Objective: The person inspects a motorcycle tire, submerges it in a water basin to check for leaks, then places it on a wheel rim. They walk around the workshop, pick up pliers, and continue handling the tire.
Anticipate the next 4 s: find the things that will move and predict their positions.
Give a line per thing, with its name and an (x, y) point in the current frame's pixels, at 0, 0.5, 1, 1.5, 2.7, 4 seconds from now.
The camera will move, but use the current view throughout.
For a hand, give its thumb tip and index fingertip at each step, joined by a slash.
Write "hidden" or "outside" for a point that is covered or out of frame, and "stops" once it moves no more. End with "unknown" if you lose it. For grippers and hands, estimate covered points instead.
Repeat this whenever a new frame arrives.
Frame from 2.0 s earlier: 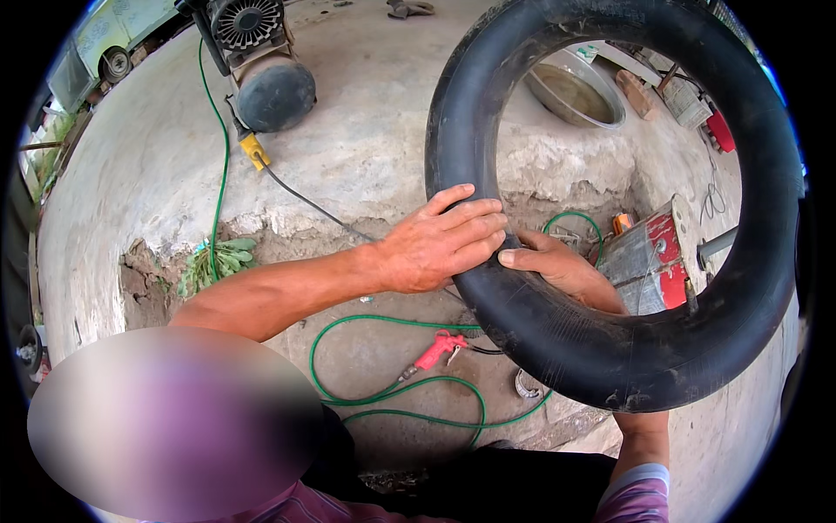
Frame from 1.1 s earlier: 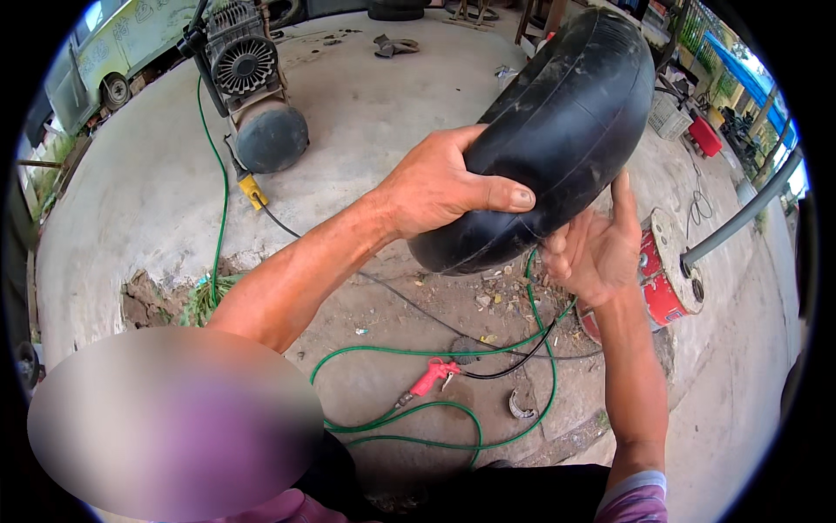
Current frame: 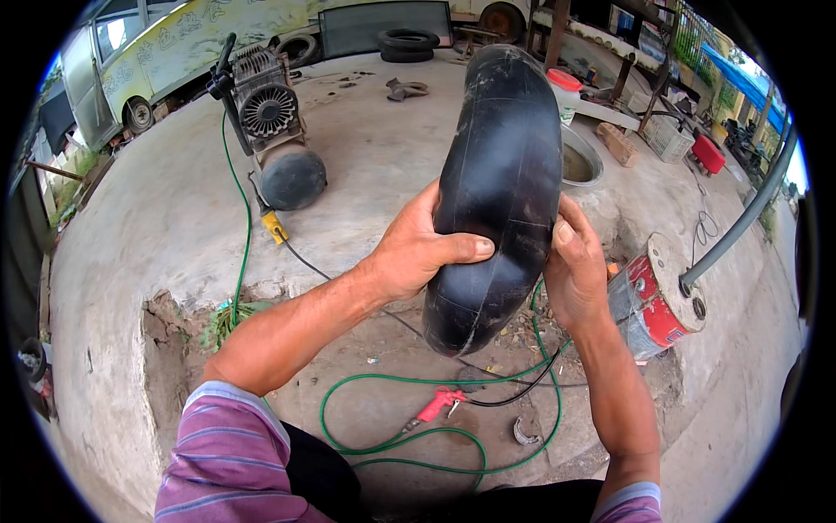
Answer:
black rubber inner tube: (496, 196) (475, 197) (496, 200) (514, 198) (486, 195) (428, 175)
left hand: (491, 247)/(487, 187) (451, 255)/(469, 196) (483, 257)/(491, 198) (505, 183)/(514, 188) (492, 191)/(482, 168) (412, 124)/(426, 122)
right hand: (563, 218)/(540, 189) (515, 213)/(512, 189) (543, 187)/(520, 179) (570, 163)/(527, 165) (551, 176)/(503, 166) (494, 247)/(482, 245)

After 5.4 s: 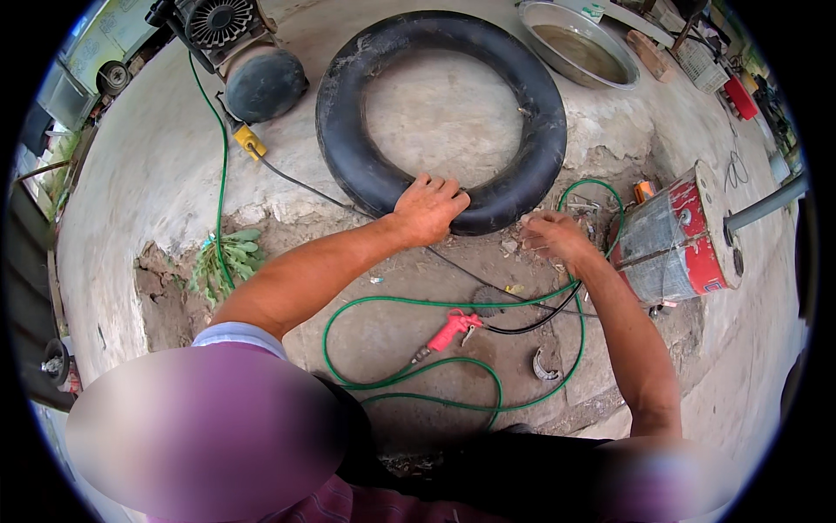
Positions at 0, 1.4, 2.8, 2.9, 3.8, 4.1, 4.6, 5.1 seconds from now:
black rubber inner tube: (441, 122) (440, 122) (472, 167) (474, 167) (483, 151) (440, 106) (439, 52) (484, 36)
left hand: (444, 229)/(457, 203) (357, 111)/(321, 80) (393, 239)/(368, 195) (394, 239)/(367, 194) (409, 215)/(411, 115) (229, 200)/(265, 88) (124, 149)/(181, 75) (186, 79)/(194, 1)
right hand: (526, 220)/(526, 224) (472, 231)/(474, 210) (494, 247)/(499, 269) (495, 247)/(499, 267) (498, 226)/(493, 227) (495, 194)/(486, 195) (522, 179)/(520, 174) (557, 180)/(567, 177)

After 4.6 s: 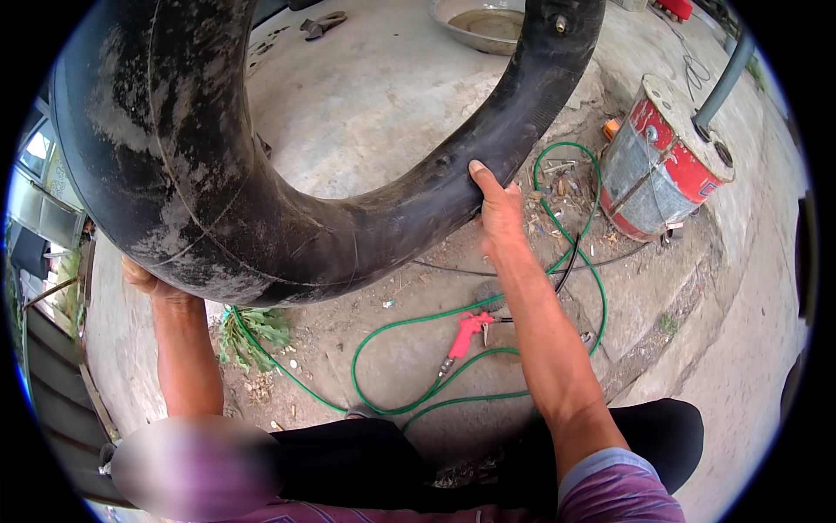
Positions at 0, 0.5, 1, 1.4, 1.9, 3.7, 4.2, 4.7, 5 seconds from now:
black rubber inner tube: (346, 85) (369, 57) (373, 55) (379, 77) (376, 109) outside outside outside outside
left hand: (126, 246)/(153, 177) (153, 183)/(140, 119) (172, 181)/(153, 119) (192, 159)/(179, 105) (225, 130)/(210, 101) outside outside outside outside
right hand: (473, 164)/(475, 160) (506, 152)/(519, 145) (516, 150)/(529, 142) (512, 160)/(521, 156) (489, 183)/(496, 180) outside outside (545, 17)/(559, 28) (544, 16)/(558, 28)

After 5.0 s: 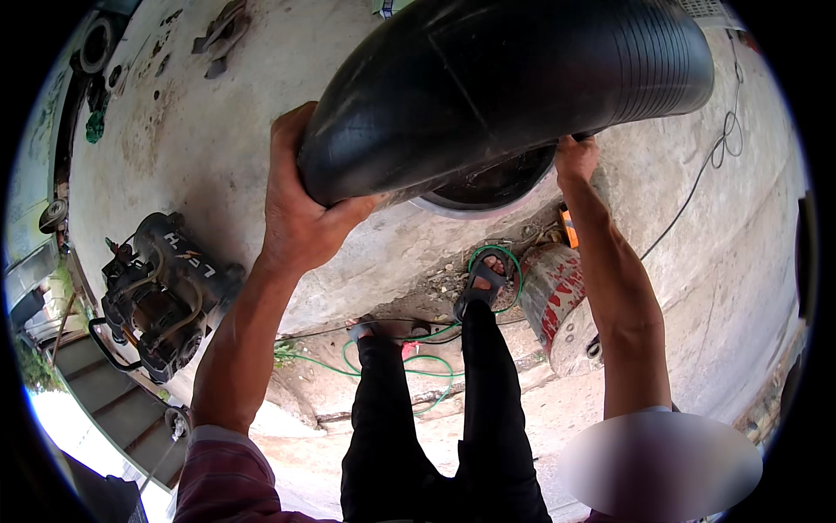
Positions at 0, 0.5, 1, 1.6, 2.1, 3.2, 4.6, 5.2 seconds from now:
black rubber inner tube: (503, 98) (501, 98) (508, 100) (484, 105) (493, 106) (458, 115) stops
left hand: (372, 193)/(317, 114) (371, 198)/(315, 122) (376, 220)/(333, 160) (399, 225)/(398, 208) (393, 249)/(291, 156) (395, 225)/(380, 207) (397, 230)/(382, 207) (395, 250)/(352, 199)
right hand: (556, 118)/(567, 124) (557, 117)/(568, 121) (584, 99)/(591, 98) (608, 59)/(622, 58) (622, 65)/(636, 65) (598, 75)/(622, 62) (506, 118)/(512, 102) (529, 96)/(506, 81)

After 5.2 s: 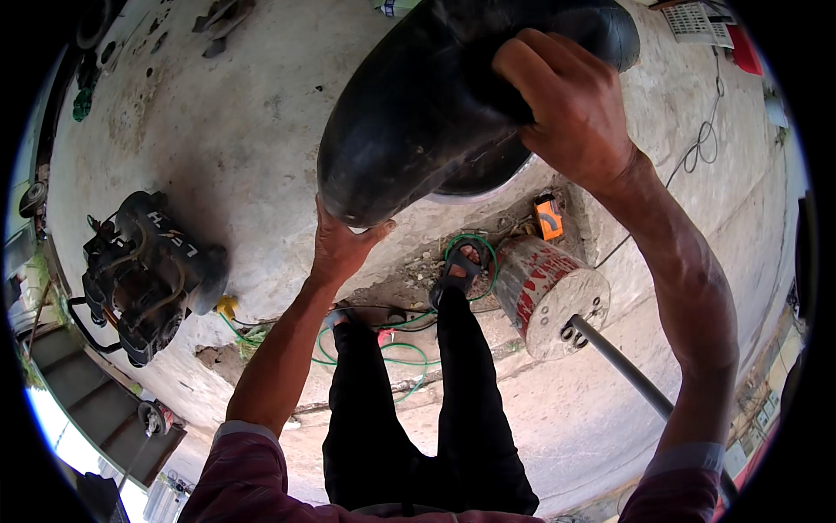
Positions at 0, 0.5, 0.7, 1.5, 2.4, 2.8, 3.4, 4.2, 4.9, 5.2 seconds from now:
black rubber inner tube: (457, 98) (470, 98) (483, 97) (457, 109) (503, 163) (534, 174) (541, 172) (556, 166) stops
left hand: (386, 226)/(348, 176) (406, 201)/(327, 141) (431, 198)/(352, 147) (400, 223)/(373, 185) (420, 161)/(422, 131) (457, 169)/(472, 133) (456, 166)/(467, 133) (496, 125)/(521, 93) (489, 124)/(511, 96) (489, 125)/(513, 97)
right hand: (525, 88)/(511, 73) (498, 101)/(494, 88) (484, 100)/(480, 89) (484, 128)/(467, 105) (555, 221)/(548, 211) (560, 235)/(558, 229) (573, 233)/(573, 230) (614, 246)/(619, 228) (640, 263)/(667, 232) (686, 218)/(690, 198)

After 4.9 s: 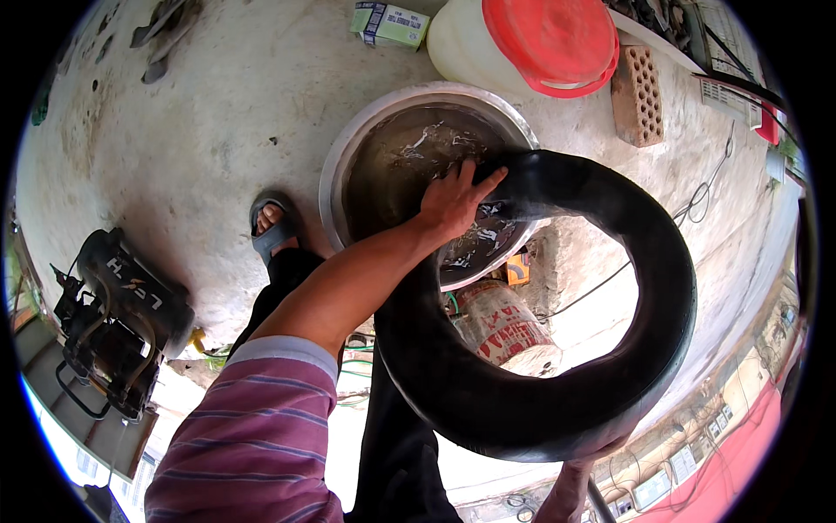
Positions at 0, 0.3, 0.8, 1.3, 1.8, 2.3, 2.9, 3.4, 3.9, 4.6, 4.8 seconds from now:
black rubber inner tube: (536, 303) (533, 297) (566, 324) (568, 287) (566, 272) (568, 267) (570, 289) (548, 292) (538, 286) (535, 279) (536, 277)
left hand: (470, 200)/(503, 172) (470, 202)/(505, 174) (540, 187)/(568, 141) (484, 270)/(490, 225) (474, 258)/(477, 217) (472, 255)/(478, 215) (469, 256)/(478, 215) (474, 200)/(493, 163) (431, 244)/(436, 201) unknown
right hand: (576, 417)/(611, 398) (631, 402)/(650, 363) (576, 463)/(563, 446) (536, 441)/(533, 401) (545, 430)/(560, 369) (644, 419)/(622, 341) (677, 369)/(652, 368) (561, 424)/(549, 411) (569, 421)/(556, 375) (663, 400)/(609, 326) (680, 327)/(625, 286)

